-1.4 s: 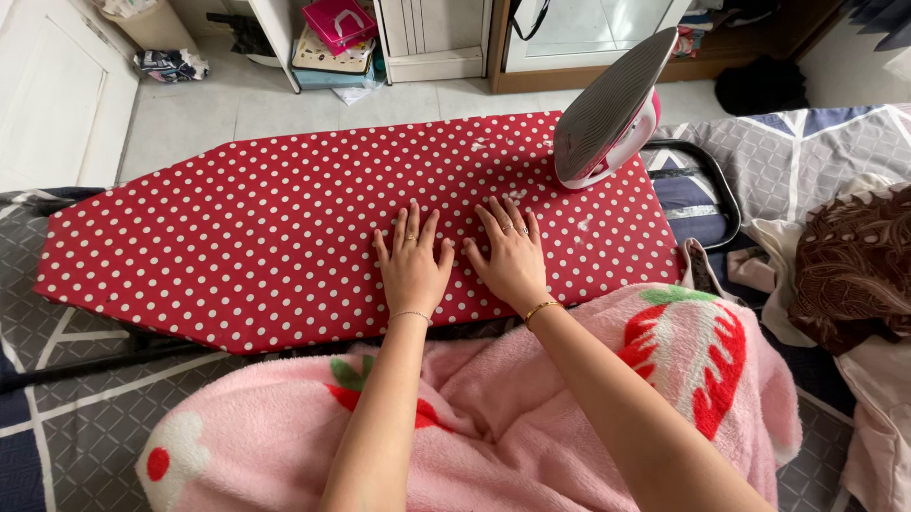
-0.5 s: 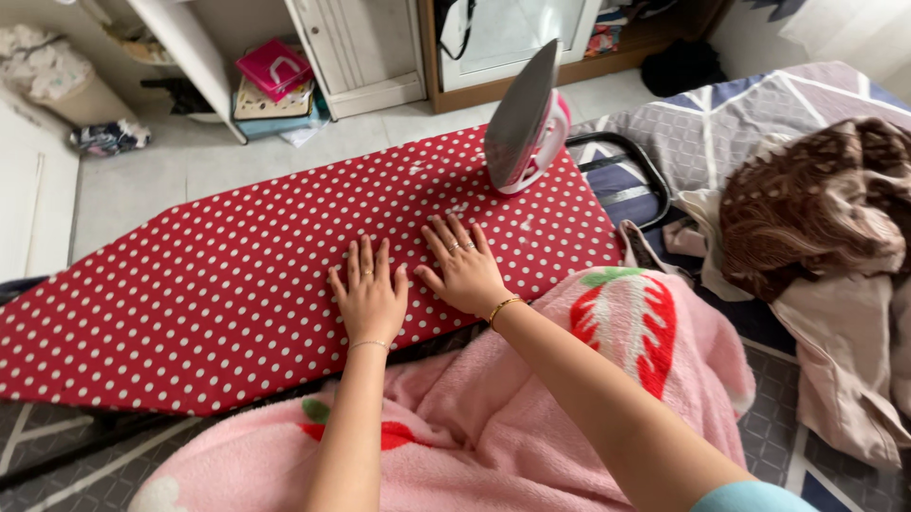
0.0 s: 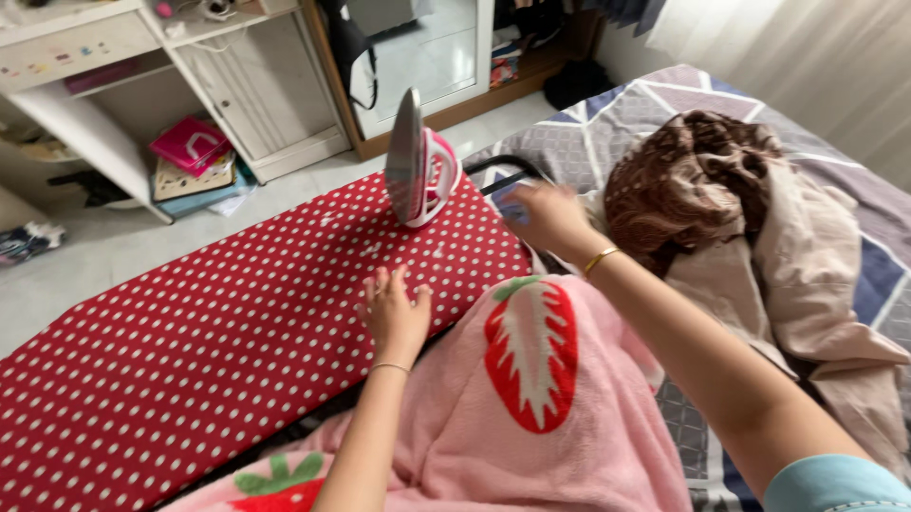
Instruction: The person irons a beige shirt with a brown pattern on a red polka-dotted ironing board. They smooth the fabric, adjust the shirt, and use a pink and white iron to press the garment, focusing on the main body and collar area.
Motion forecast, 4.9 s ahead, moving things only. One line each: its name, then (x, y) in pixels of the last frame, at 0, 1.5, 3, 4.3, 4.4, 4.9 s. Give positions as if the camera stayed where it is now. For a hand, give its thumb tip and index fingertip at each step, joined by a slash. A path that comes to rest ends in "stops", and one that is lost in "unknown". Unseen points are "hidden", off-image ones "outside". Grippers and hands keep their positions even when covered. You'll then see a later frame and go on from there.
beige shirt with brown pattern: (740, 235) (781, 378) (586, 263) (260, 349) (243, 351) (324, 356)
left hand: (424, 289)/(402, 270) (654, 296)/(653, 284) (547, 248)/(561, 236) (139, 445)/(151, 427) (115, 453)/(138, 433) (229, 428)/(232, 412)
right hand: (502, 225)/(502, 202) (741, 378)/(758, 383) (643, 322)/(675, 245) (281, 268)/(288, 260) (300, 222)/(318, 221) (368, 332)/(351, 281)

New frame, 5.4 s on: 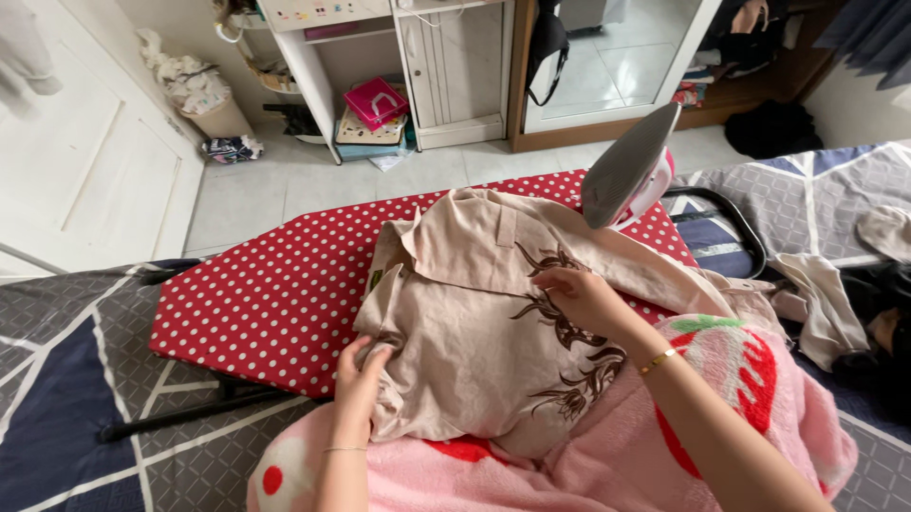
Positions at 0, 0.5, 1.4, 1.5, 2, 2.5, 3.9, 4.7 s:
beige shirt with brown pattern: (491, 320) (482, 328) (355, 277) (328, 269) (363, 292) (358, 275) (390, 269) (390, 269)
left hand: (386, 348)/(372, 335) (370, 314)/(350, 280) (268, 331)/(259, 322) (257, 339)/(236, 330) (329, 360)/(337, 362) (203, 335)/(243, 320) (317, 323)/(354, 313) (267, 316)/(285, 311)
right hand: (543, 296)/(532, 282) (510, 305)/(511, 279) (278, 154)/(279, 125) (268, 190)/(252, 143) (460, 253)/(469, 261) (504, 224)/(465, 234) (448, 342)/(440, 337) (414, 469)/(421, 457)

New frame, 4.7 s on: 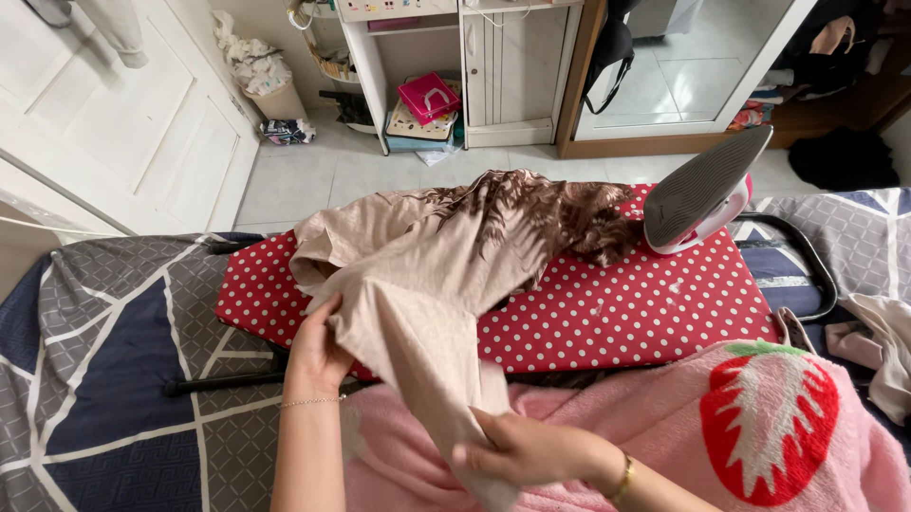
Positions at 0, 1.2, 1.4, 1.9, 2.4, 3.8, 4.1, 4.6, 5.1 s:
beige shirt with brown pattern: (455, 263) (412, 239) (412, 267) (424, 227) (457, 206) (481, 275) (478, 267) (479, 299) (474, 291)
left hand: (335, 296)/(349, 293) (286, 284)/(302, 268) (299, 303)/(315, 294) (328, 230)/(335, 231) (335, 174)/(348, 172) (356, 326)/(362, 327) (341, 341)/(357, 337) (319, 356)/(334, 365) (535, 464)/(511, 421)
right hand: (471, 458)/(475, 447) (529, 119)/(546, 96) (500, 223)/(489, 226) (513, 107)/(485, 111) (583, 106)/(576, 108) (570, 329)/(583, 313) (501, 399)/(529, 362) (642, 492)/(587, 408) (580, 419)/(555, 388)

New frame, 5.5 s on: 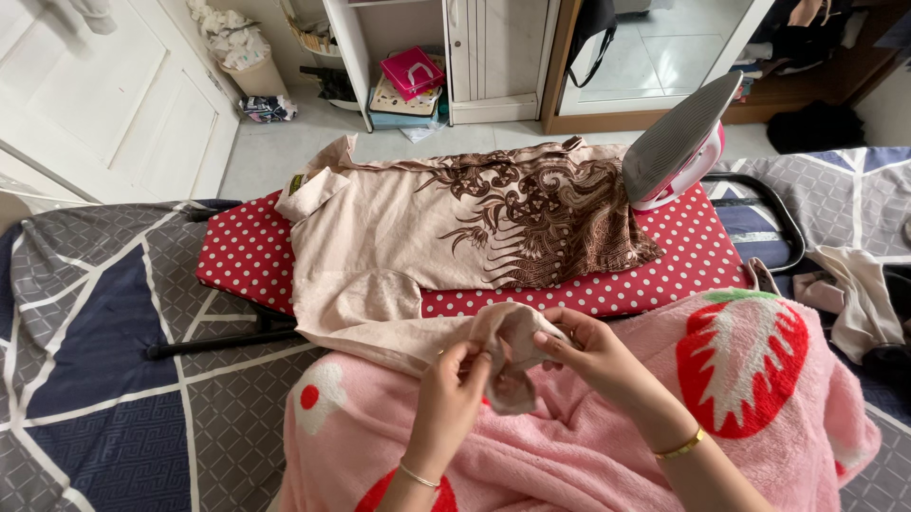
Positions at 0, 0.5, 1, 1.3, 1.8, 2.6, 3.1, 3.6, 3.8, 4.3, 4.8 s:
beige shirt with brown pattern: (455, 235) (456, 230) (450, 233) (444, 236) stops
left hand: (485, 359)/(489, 361) (454, 374)/(429, 350) (393, 408)/(397, 382) (436, 379)/(435, 372) (338, 416)/(329, 423) (345, 370)/(358, 388) (366, 393)/(372, 400) (382, 399)/(378, 402) (384, 397)/(381, 392) (400, 393)/(395, 399) (410, 374)/(397, 385)
right hand: (538, 341)/(524, 331) (504, 346)/(498, 305) (464, 370)/(449, 342) (502, 367)/(491, 353) (410, 490)/(386, 453) (404, 462)/(369, 446) (390, 404)/(384, 397) (397, 390)/(399, 375) (405, 394)/(404, 379) (417, 393)/(411, 371) (417, 385)/(414, 368)

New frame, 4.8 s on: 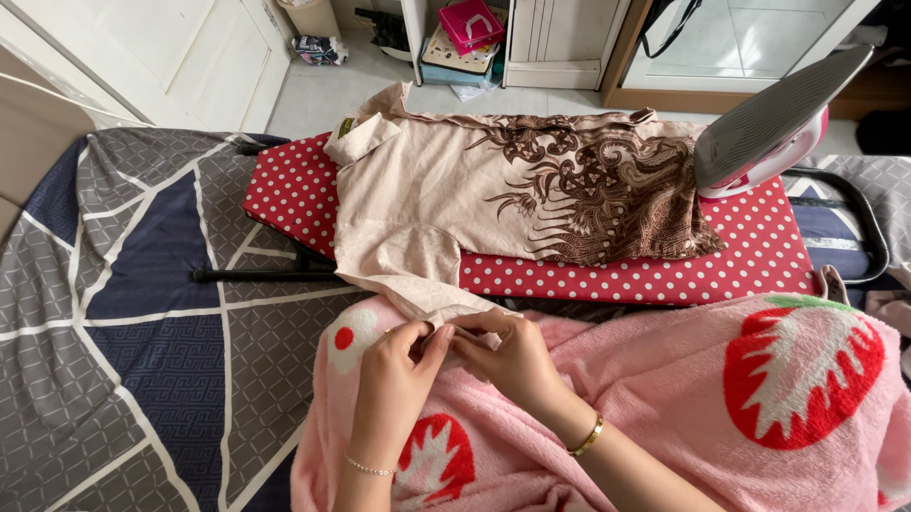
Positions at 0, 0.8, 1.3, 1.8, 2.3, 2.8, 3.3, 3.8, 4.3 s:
left hand: (450, 329)/(434, 339) (435, 311)/(441, 342) (468, 318)/(476, 321) (498, 312)/(486, 323) (487, 315)/(476, 318) (484, 318)/(489, 318) (427, 307)/(423, 323) (366, 273)/(341, 226) (320, 159)/(313, 177)
right hand: (455, 341)/(453, 324) (482, 337)/(470, 315) (495, 327)/(491, 308) (503, 318)/(494, 313) (502, 316)/(486, 322) (503, 317)/(514, 310) (549, 280)/(548, 248) (591, 270)/(576, 246) (472, 220)/(481, 179)

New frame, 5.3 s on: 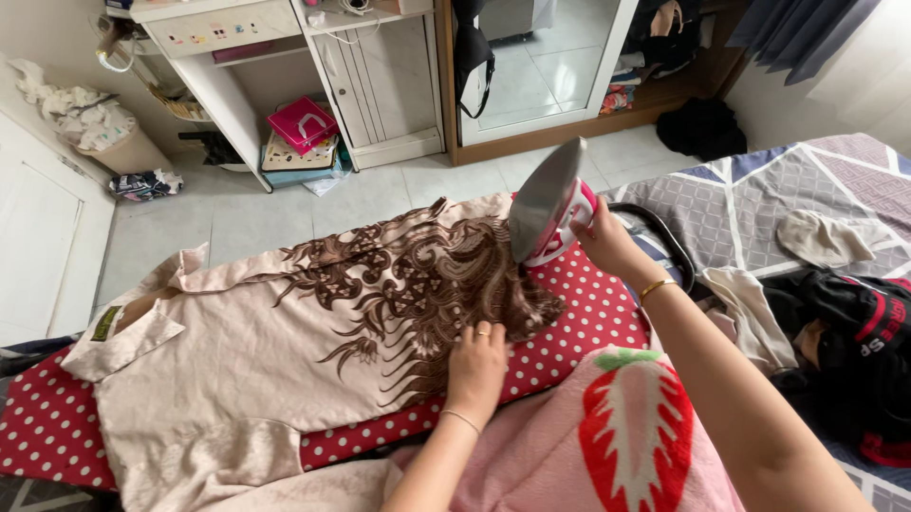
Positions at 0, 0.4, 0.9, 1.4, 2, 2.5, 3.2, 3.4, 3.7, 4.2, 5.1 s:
beige shirt with brown pattern: (313, 334) (322, 346) (326, 339) (330, 319) (313, 320) (335, 311) (355, 303) (354, 312) (357, 311) (355, 306) (349, 290)
pink and white iron: (552, 206) (580, 201) (627, 219) (634, 239) stops
left hand: (512, 345)/(499, 330) (478, 310)/(474, 314) (524, 330)/(517, 304) (502, 297)/(508, 331) (468, 314)/(475, 307) (544, 330)/(534, 338) (556, 345)/(551, 301) (557, 357)/(560, 310) (554, 344)/(548, 303) (556, 329)/(551, 302) (501, 227)/(502, 205)
right hand: (573, 225)/(585, 208) (595, 224)/(613, 212) (615, 190)/(643, 187) (624, 221)/(657, 208) (469, 195)/(466, 199) (500, 174)/(505, 158) (494, 172)/(501, 142) (498, 189)/(511, 167) (489, 189)/(522, 198) (506, 160)/(519, 133) (523, 196)/(526, 209)

